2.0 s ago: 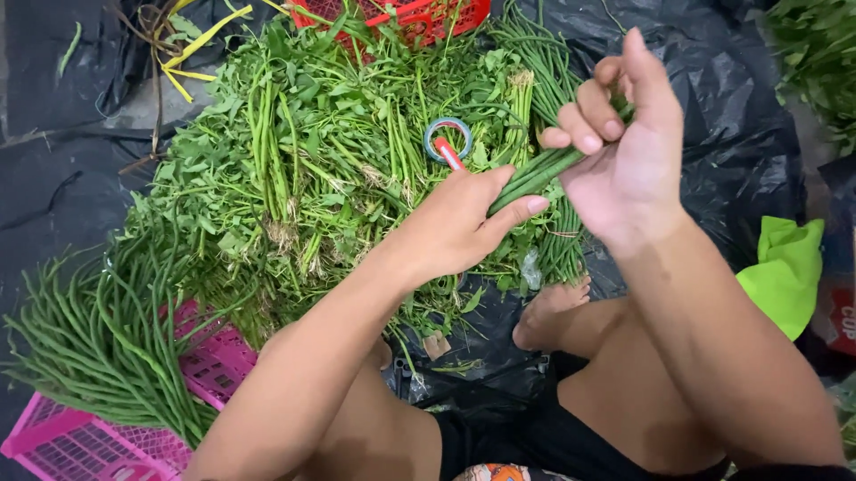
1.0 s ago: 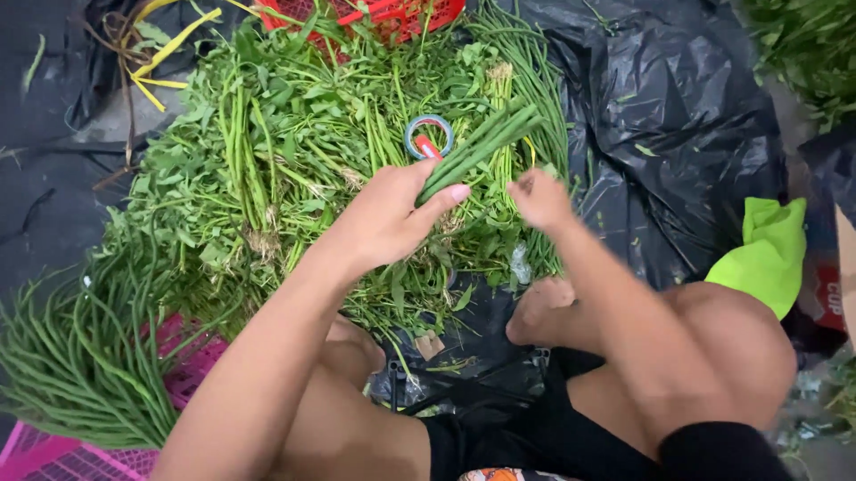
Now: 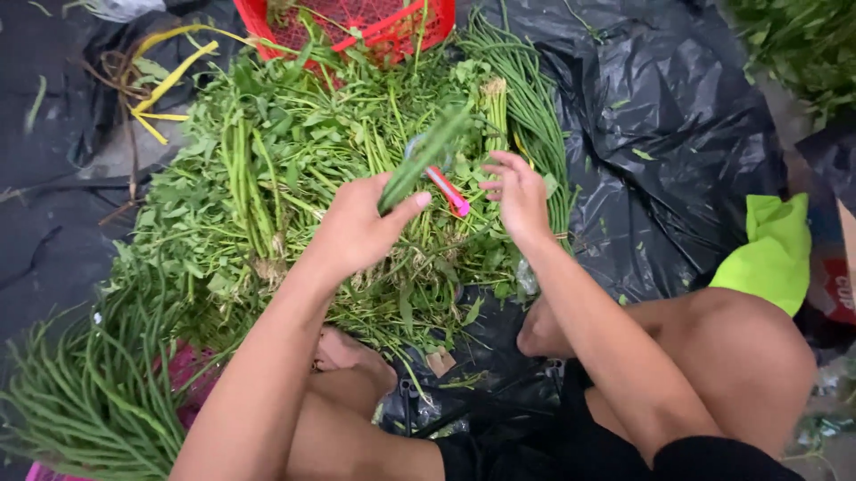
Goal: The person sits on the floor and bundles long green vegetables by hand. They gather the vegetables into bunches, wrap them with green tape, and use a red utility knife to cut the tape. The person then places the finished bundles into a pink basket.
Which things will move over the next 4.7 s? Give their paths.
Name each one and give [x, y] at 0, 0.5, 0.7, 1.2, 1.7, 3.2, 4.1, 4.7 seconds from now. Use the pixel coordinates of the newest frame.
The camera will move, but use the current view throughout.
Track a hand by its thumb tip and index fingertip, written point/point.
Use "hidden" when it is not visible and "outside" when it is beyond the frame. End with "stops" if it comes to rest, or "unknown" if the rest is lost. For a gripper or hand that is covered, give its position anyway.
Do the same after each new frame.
small bunch of long beans: [412, 168] [320, 158] [377, 189] [462, 207] [489, 242] [424, 199] [411, 208] [346, 190]
left hand: [415, 192]/[406, 204] [341, 148]/[366, 185] [410, 196]/[416, 179] [467, 236]/[486, 229] [498, 268]/[492, 288] [419, 218]/[428, 247] [430, 252]/[412, 251] [392, 206]/[362, 248]
right hand: [506, 170]/[489, 153] [413, 225]/[412, 211] [407, 242]/[412, 248] [427, 215]/[433, 178] [497, 164]/[474, 189] [550, 254]/[560, 233] [517, 240]/[548, 242] [581, 99]/[557, 79]

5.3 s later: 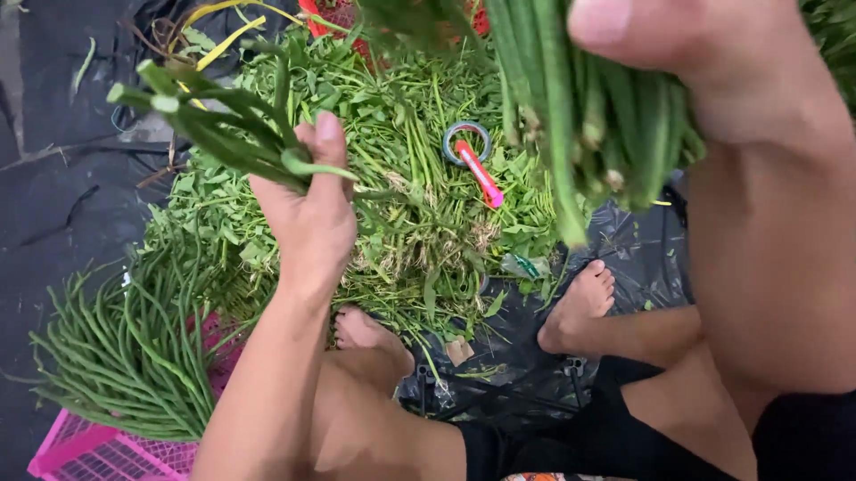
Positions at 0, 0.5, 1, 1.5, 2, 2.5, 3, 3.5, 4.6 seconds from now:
small bunch of long beans: [254, 150] [231, 147] [262, 144] [275, 125] [332, 128] [410, 147] [376, 152] [326, 152] [342, 157]
large rubber-banded bundle of long beans: [562, 67] [379, 157] [386, 148] stops
single long bean: hidden hidden hidden hidden outside [507, 191] hidden hidden hidden
left hand: [331, 122]/[336, 180] [305, 127]/[310, 170] [330, 143]/[330, 171] [344, 133]/[336, 168] [385, 142]/[387, 162] [458, 205]/[477, 193] [448, 165]/[440, 168] [402, 164]/[404, 177] [406, 163]/[382, 190]
right hand: [603, 25]/[579, 22] [457, 254]/[450, 204] [516, 179]/[517, 201] [564, 122]/[571, 101] outside [502, 158]/[574, 52] [621, 11]/[609, 11] [526, 136]/[530, 132] [577, 163]/[590, 169]

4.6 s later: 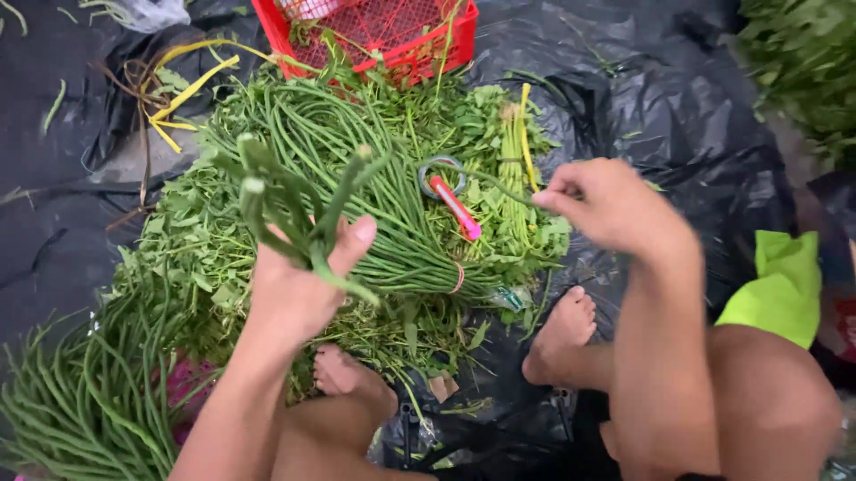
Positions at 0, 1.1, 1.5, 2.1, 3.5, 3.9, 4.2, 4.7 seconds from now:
small bunch of long beans: [301, 220] [433, 203] [496, 221] [494, 241] [484, 224] [430, 164] [356, 152] [337, 152]
single long bean: [502, 187] [598, 175] [634, 163] [647, 253] [651, 180] [601, 107] hidden hidden
left hand: [368, 224]/[345, 249] [485, 244]/[482, 240] [521, 281]/[510, 256] [489, 286]/[486, 276] [502, 267]/[472, 266] [447, 188]/[449, 191] [384, 171]/[375, 174] [352, 171]/[352, 173]
right hand: [546, 202]/[560, 207] [546, 146]/[527, 169] [684, 109]/[613, 126] [776, 145]/[730, 178] [711, 160]/[650, 149] [641, 105]/[624, 63] [454, 205]/[458, 196] [413, 290]/[435, 254]

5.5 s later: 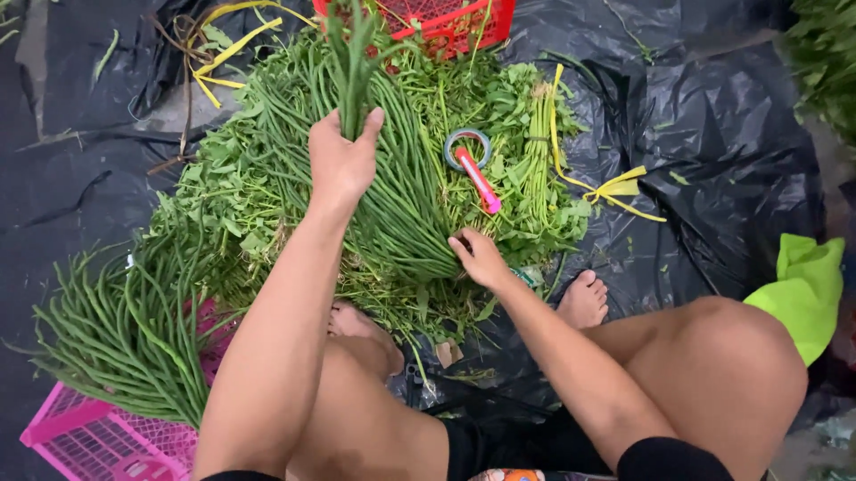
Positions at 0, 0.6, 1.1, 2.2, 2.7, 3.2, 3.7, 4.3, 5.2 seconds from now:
small bunch of long beans: [353, 100] [427, 217] [434, 253] [403, 176] [518, 181] [363, 116] [257, 194] [382, 123] [499, 150]
single long bean: hidden hidden hidden hidden [595, 56] [588, 70] [520, 85] [445, 140] hidden
left hand: [373, 110]/[376, 123] [429, 235]/[418, 230] [438, 267]/[426, 239] [394, 111]/[418, 128] [549, 202]/[559, 239] [387, 91]/[397, 132] [42, 142]/[166, 191] [393, 102]/[440, 101] [540, 174]/[532, 183]
right hand: [451, 240]/[453, 242] [453, 250]/[457, 246] [461, 217]/[457, 214] [486, 280]/[488, 275] [608, 51]/[530, 72] [578, 116]/[549, 73] [541, 122]/[521, 135] [488, 197]/[459, 144] [539, 128]/[545, 101]

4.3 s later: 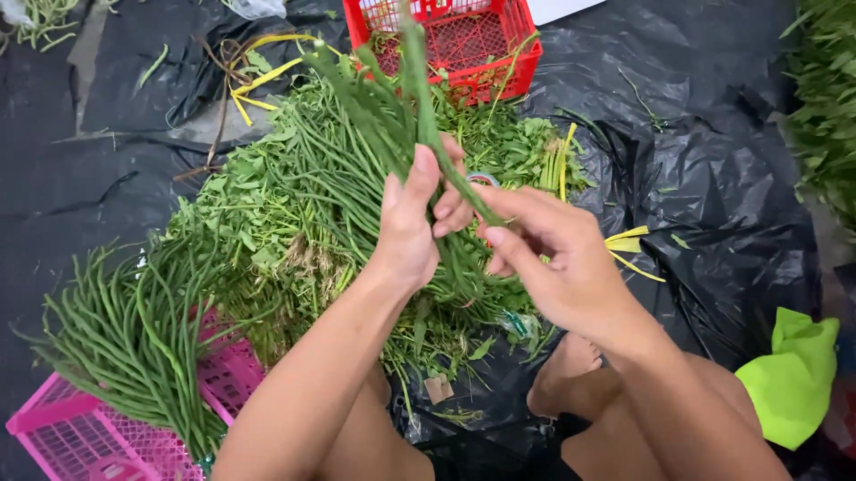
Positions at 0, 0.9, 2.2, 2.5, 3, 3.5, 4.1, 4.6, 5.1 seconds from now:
small bunch of long beans: [408, 167] [508, 200] [482, 203] [458, 196] [440, 189] [384, 172] [353, 174] [413, 154] [456, 180]
single long bean: hidden hidden hidden [513, 185] [512, 204] [549, 181] [556, 182] [524, 193] hidden
left hand: [420, 151]/[460, 153] [544, 225]/[536, 232] [549, 241]/[532, 194] [510, 203]/[500, 199] [447, 183]/[462, 210] [409, 181]/[387, 208] [361, 195]/[351, 200] [445, 144]/[442, 176] [487, 174]/[495, 199]
right hand: [495, 241]/[473, 192] [546, 185]/[553, 162] [523, 222]/[532, 163] [515, 219]/[525, 160] [511, 227]/[550, 153] [545, 200]/[589, 135] [555, 188]/[572, 141] [524, 211]/[532, 159] [478, 256]/[484, 190]

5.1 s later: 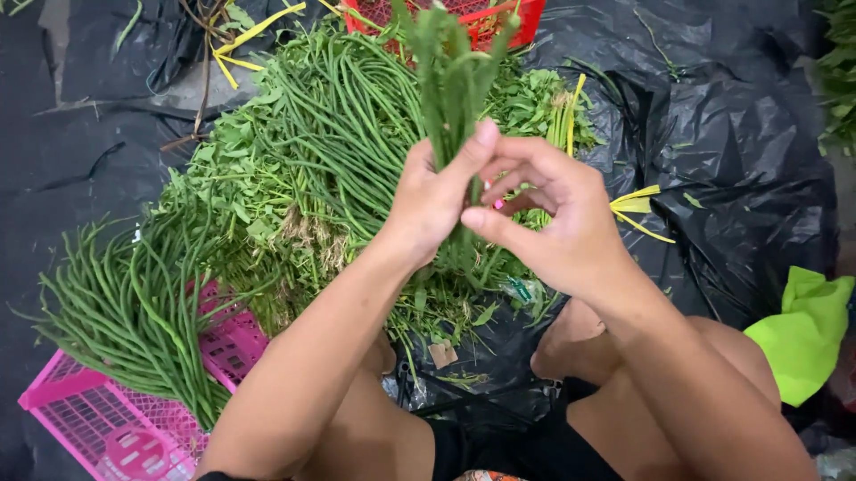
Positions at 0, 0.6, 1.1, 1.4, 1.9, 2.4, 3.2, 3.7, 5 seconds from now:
small bunch of long beans: [452, 140] [505, 173] [561, 177] [502, 139] [326, 127] [283, 127] [257, 139] [378, 132] [405, 132]
roll of green tape: [479, 153] [479, 153] [479, 153] [479, 153] [479, 153] [479, 153] [505, 166] [468, 122] [604, 201]
red utility knife: [495, 198] [495, 198] [495, 198] [495, 198] [495, 198] [476, 176] [489, 190] stops
left hand: [487, 132]/[496, 161] [537, 182]/[548, 201] [556, 223]/[569, 213] [526, 180]/[508, 191] [345, 102]/[372, 112] [303, 115]/[326, 170] [221, 114]/[274, 183] [430, 127]/[426, 163] [463, 163]/[441, 180]
right hand: [478, 224]/[484, 151] [467, 212]/[475, 182] [568, 105]/[559, 158] [682, 86]/[569, 89] [483, 183]/[503, 179] [483, 197]/[499, 174] [520, 187]/[521, 174] [519, 87]/[528, 87] [611, 167]/[600, 154]

